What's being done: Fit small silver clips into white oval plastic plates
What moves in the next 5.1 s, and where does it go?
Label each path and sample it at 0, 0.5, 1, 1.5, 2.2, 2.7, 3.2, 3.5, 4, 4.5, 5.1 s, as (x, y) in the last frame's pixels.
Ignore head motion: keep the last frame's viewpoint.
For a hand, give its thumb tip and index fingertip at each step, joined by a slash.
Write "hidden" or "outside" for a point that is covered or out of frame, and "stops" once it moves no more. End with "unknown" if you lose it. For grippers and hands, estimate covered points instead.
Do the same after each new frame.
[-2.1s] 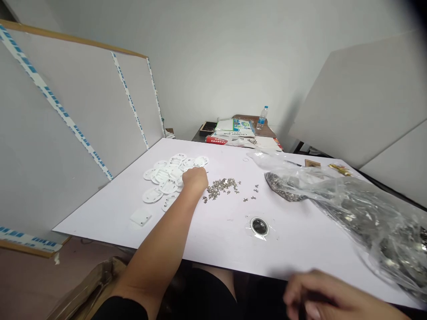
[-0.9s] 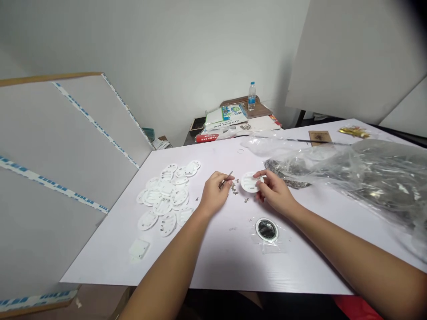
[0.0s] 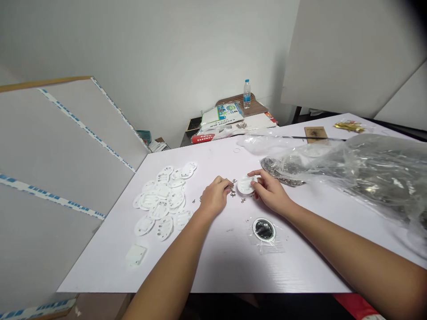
white oval plastic plate: (246, 186) (243, 187) (245, 183) (244, 186) (243, 186) (243, 187) (243, 187) (243, 187) (244, 186) (251, 187) (254, 193)
thin dark metal tool: (230, 184) (221, 180) (220, 176) (221, 177) (222, 177) (224, 178) (223, 178) (224, 178) (226, 179) (230, 184) (234, 187)
small silver clip: hidden hidden hidden hidden hidden (245, 189) (244, 190) (244, 191) (245, 191) (251, 195) hidden
left hand: (229, 190)/(233, 188) (229, 180)/(229, 180) (234, 178)/(234, 174) (237, 182)/(234, 180) (237, 183)/(232, 181) (237, 184)/(233, 183) (237, 184)/(233, 183) (237, 184)/(233, 183) (238, 184)/(234, 182) (247, 189)/(240, 187) (238, 194)/(240, 190)
right hand: (252, 183)/(249, 178) (250, 184)/(247, 176) (251, 182)/(248, 177) (250, 185)/(248, 179) (251, 184)/(246, 179) (249, 187)/(243, 182) (249, 186)/(244, 182) (249, 187)/(243, 182) (251, 184)/(246, 179) (246, 204)/(243, 172) (257, 206)/(246, 187)

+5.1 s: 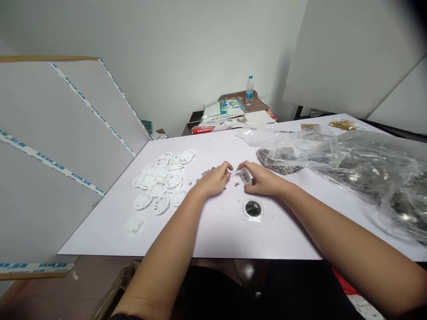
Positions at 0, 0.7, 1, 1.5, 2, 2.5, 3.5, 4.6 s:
left hand: (231, 176)/(234, 173) (231, 178)/(236, 179) (231, 180)/(237, 180) (231, 180)/(236, 182) (227, 181)/(233, 184) (229, 180)/(235, 183) (234, 182)/(238, 186) (231, 182)/(233, 188)

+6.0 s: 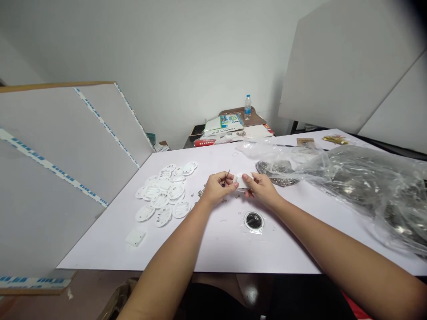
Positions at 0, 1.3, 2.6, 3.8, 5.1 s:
left hand: (240, 184)/(235, 182) (219, 193)/(220, 191) (225, 181)/(226, 183) (232, 184)/(235, 184) (234, 186)/(235, 183)
right hand: (243, 175)/(246, 186) (243, 183)/(244, 177) (243, 187)/(240, 178) (242, 190)/(238, 178) (242, 190)/(236, 186)

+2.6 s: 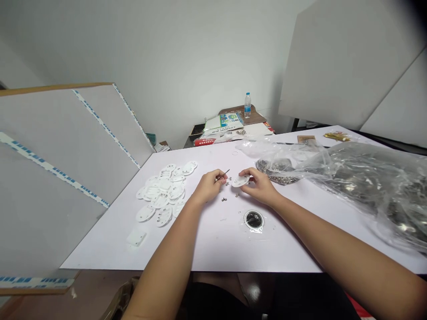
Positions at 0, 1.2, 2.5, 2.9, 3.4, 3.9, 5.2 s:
left hand: (224, 181)/(226, 182) (232, 183)/(234, 183) (233, 185)/(234, 182) (232, 186)/(235, 180) (234, 186)/(232, 181) (234, 184)/(232, 185) (235, 186)/(226, 188)
right hand: (242, 186)/(240, 177) (242, 189)/(237, 177) (242, 189)/(236, 185) (242, 189)/(237, 186) stops

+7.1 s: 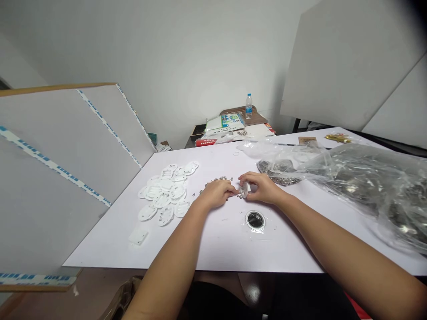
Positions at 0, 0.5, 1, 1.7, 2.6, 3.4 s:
white oval plastic plate: (244, 189) (245, 188) (245, 189) (245, 188) (243, 177) (242, 180)
left hand: (233, 193)/(240, 196) (234, 192)/(242, 193) (231, 191)/(239, 197) (233, 193)/(240, 195) (240, 182)/(238, 179) (239, 180)/(233, 182)
right hand: (248, 195)/(242, 188) (249, 195)/(243, 187) (249, 195)/(243, 188) (249, 195)/(245, 189) (244, 177)/(246, 179) (242, 177)/(252, 186)

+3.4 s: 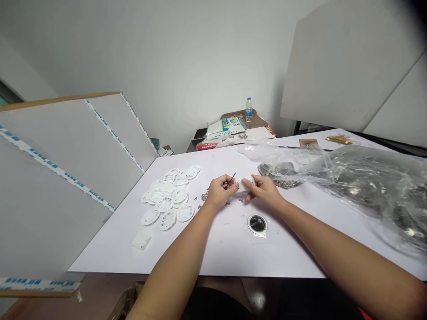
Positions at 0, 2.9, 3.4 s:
thin dark metal tool: (231, 180) (227, 179) (221, 178)
left hand: (240, 183)/(235, 186) (232, 180)/(232, 184) (222, 181)/(222, 179)

